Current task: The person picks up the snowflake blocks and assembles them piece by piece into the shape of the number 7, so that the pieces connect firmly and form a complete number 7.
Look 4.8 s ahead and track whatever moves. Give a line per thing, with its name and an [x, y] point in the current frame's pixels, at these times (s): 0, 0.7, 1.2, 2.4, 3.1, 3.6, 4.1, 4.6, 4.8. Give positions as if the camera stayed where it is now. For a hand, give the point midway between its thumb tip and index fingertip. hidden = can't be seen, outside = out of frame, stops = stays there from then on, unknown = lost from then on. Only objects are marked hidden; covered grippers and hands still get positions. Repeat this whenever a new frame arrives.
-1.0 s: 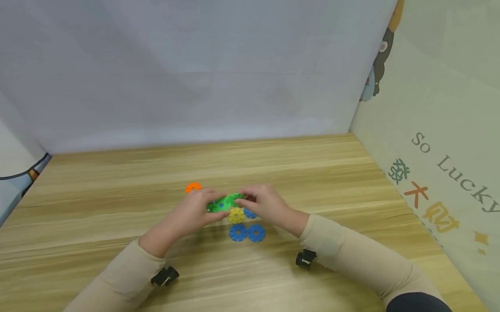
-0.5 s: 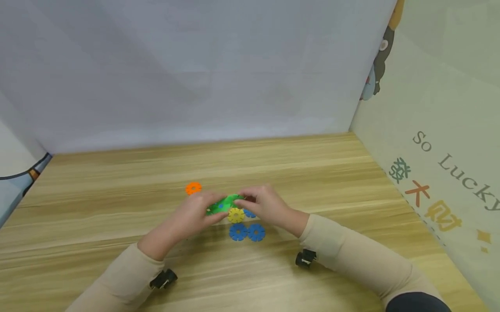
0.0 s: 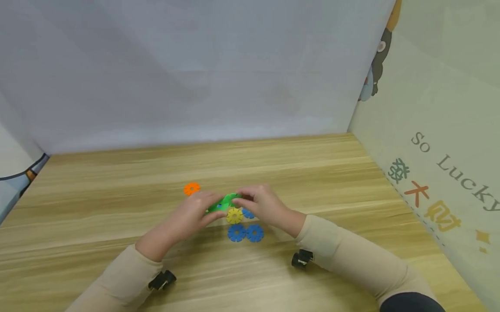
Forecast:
green snowflake block chain: [212, 208] [213, 208] [208, 208] [201, 204] [183, 214] [187, 223] [192, 233] [186, 215] [188, 230]
light green snowflake block: [229, 201] [229, 202] [225, 202] [218, 197] [211, 187] [215, 198] [220, 203] [204, 188] [212, 200]
left hand: [227, 204] [228, 209] [225, 206] [219, 200] [212, 192] [214, 199] [213, 206] [203, 193] [206, 204]
right hand: [231, 201] [229, 201] [226, 202] [223, 196] [242, 186] [250, 193] [250, 195] [246, 192] [244, 190]

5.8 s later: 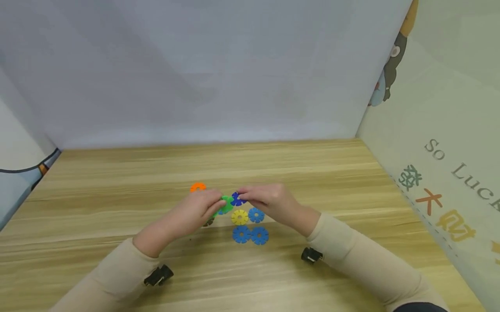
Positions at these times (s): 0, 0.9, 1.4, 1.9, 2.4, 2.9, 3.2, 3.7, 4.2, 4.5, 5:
green snowflake block chain: [209, 220] hidden hidden hidden hidden [227, 203] [222, 205] [179, 214] stops
dark blue snowflake block: [238, 198] [232, 201] [231, 208] [233, 207] [241, 203] [242, 200] [234, 200] [237, 204] stops
blue snowflake block: [274, 204] [274, 204] [274, 204] [274, 204] [274, 204] [274, 204] [274, 204] [277, 205] [268, 199] [263, 197] [253, 204]
left hand: [220, 204] [214, 203] [217, 211] [220, 209] [226, 206] [246, 199] [239, 201] [239, 202] stops
right hand: [240, 196] [231, 198] [232, 206] [234, 205] [243, 201] [247, 197] [260, 191] [271, 204] [264, 197] [259, 195] [250, 203]

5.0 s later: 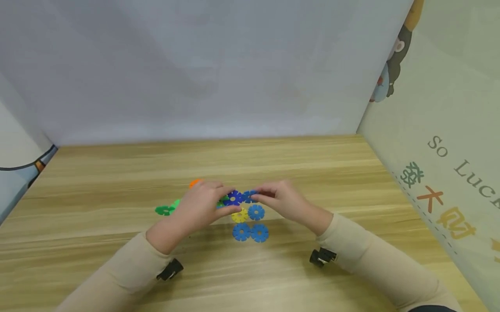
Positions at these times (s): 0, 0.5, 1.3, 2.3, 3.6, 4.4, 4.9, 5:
green snowflake block chain: [176, 205] [179, 205] [183, 200] [179, 200] [153, 217] [157, 221] [155, 225] [154, 226]
dark blue snowflake block: [234, 198] [236, 199] [237, 194] [234, 196] [222, 191] [226, 198] [227, 201] [226, 203]
blue snowflake block: [251, 197] [250, 197] [251, 192] [243, 196] [231, 190] [235, 197] stops
blue snowflake block: [256, 212] [256, 212] [256, 212] [256, 212] [259, 193] [252, 193] [252, 197] [251, 199]
left hand: [236, 197] [238, 199] [242, 194] [238, 195] [224, 195] [230, 203] [230, 207] [230, 208]

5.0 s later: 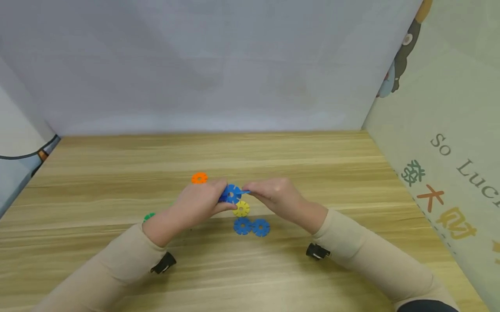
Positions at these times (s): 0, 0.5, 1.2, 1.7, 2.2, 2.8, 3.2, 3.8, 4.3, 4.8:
green snowflake block chain: [149, 217] [150, 218] [144, 209] hidden hidden [173, 240] [170, 221] [165, 194] stops
dark blue snowflake block: [223, 196] [223, 198] [213, 189] [208, 184] [207, 187] hidden hidden hidden hidden hidden
blue snowflake block: [232, 194] [232, 195] [223, 187] [216, 181] [215, 184] hidden hidden hidden hidden hidden
blue snowflake block: [246, 192] [244, 193] [238, 182] [231, 177] [229, 177] [232, 190] [236, 181] [238, 185] [237, 186] [229, 182]
blue snowflake block: [261, 228] [261, 228] [261, 228] [261, 228] [253, 223] [258, 184] [255, 177] [252, 183] [249, 184] [240, 179]
left hand: [227, 201] [227, 203] [220, 195] [215, 191] [218, 189] [230, 195] [232, 185] [234, 185] [233, 185] [229, 181]
right hand: [242, 190] [240, 191] [241, 181] [250, 212] [250, 219] [253, 185] [251, 172] [249, 177] [245, 176] [236, 170]

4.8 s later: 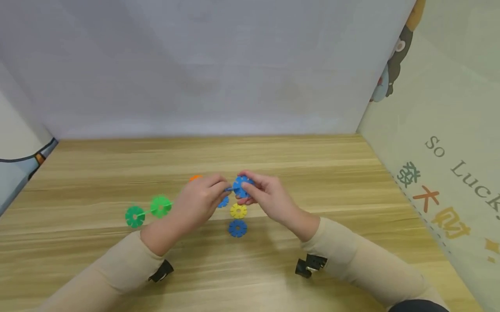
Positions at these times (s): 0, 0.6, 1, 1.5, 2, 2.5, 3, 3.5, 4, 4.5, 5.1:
green snowflake block chain: [160, 206] [182, 217] [184, 218] [195, 208] [200, 209] [216, 217] [220, 212] [222, 211] [232, 210] [233, 211] [218, 217]
light green snowflake block: hidden [200, 205] [192, 198] [191, 188] [197, 191] [217, 202] [220, 198] [224, 197] [230, 195] [232, 197] [219, 200]
dark blue snowflake block: hidden [206, 196] [197, 188] [191, 178] [198, 183] [218, 194] [222, 191] [226, 192] [231, 188] [232, 191] [220, 192]
blue snowflake block: hidden [218, 187] [204, 176] [190, 164] [198, 170] [219, 180] [224, 177] [229, 179] [232, 176] [234, 178] [222, 177]
blue snowflake block: [230, 189] [224, 180] [209, 164] [189, 150] [199, 158] [220, 169] [226, 169] [232, 171] [232, 166] [234, 168] [223, 165]
blue snowflake block: [243, 186] [235, 170] [215, 151] [187, 135] [198, 142] [221, 154] [225, 154] [231, 157] [232, 151] [233, 154] [225, 149]
blue snowflake block: [237, 228] [237, 228] [237, 228] [237, 227] [241, 187] [247, 149] [248, 149] [249, 154] [248, 151] [248, 154] [244, 150]
left hand: [230, 188] [230, 169] [213, 158] [193, 140] [203, 147] [225, 159] [229, 158] [233, 160] [234, 156] [236, 160] [226, 157]
right hand: [237, 177] [231, 161] [231, 167] [231, 224] [238, 188] [241, 142] [241, 142] [240, 146] [241, 143] [242, 146] [243, 148]

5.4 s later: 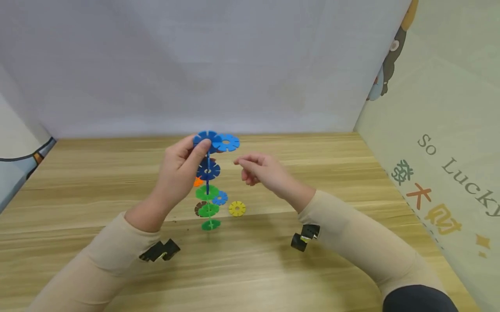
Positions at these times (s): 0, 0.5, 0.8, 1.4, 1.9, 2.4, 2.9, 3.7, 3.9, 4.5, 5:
green snowflake block chain: [209, 211] [209, 208] [208, 206] [199, 210] [207, 206] [215, 211] [221, 218] [210, 205] [208, 205] [208, 217] [212, 219]
light green snowflake block: [207, 192] [207, 191] [204, 189] [196, 193] [203, 191] [211, 196] [216, 202] [207, 188] [206, 189] [206, 199] [210, 201]
dark blue snowflake block: [208, 185] [207, 184] [203, 181] [195, 185] [202, 185] [210, 189] [215, 195] [205, 182] [205, 182] [205, 192] [209, 195]
blue snowflake block: [208, 170] [207, 169] [201, 167] [195, 171] [203, 172] [209, 175] [213, 180] [205, 167] [205, 167] [205, 177] [209, 179]
blue snowflake block: [208, 158] [206, 157] [199, 154] [192, 159] [201, 165] [207, 167] [211, 170] [204, 157] [204, 158] [205, 168] [208, 170]
blue snowflake block: [207, 141] [203, 141] [196, 139] [191, 142] [197, 147] [203, 150] [207, 152] [201, 138] [201, 138] [205, 146] [208, 148]
blue snowflake block: [227, 143] [223, 142] [216, 137] [211, 143] [218, 147] [225, 150] [228, 152] [222, 141] [222, 141] [225, 151] [229, 154]
blue snowflake block: [220, 198] [220, 198] [219, 196] [225, 181] [246, 147] [249, 148] [249, 151] [234, 132] [231, 134] [232, 145] [239, 152]
left hand: [208, 152] [207, 149] [203, 143] [201, 142] [212, 150] [221, 153] [226, 154] [219, 138] [219, 139] [222, 149] [225, 150]
right hand: [234, 163] [223, 193] [217, 197] [224, 184] [241, 152] [243, 152] [243, 155] [237, 148] [236, 149] [237, 157] [240, 158]

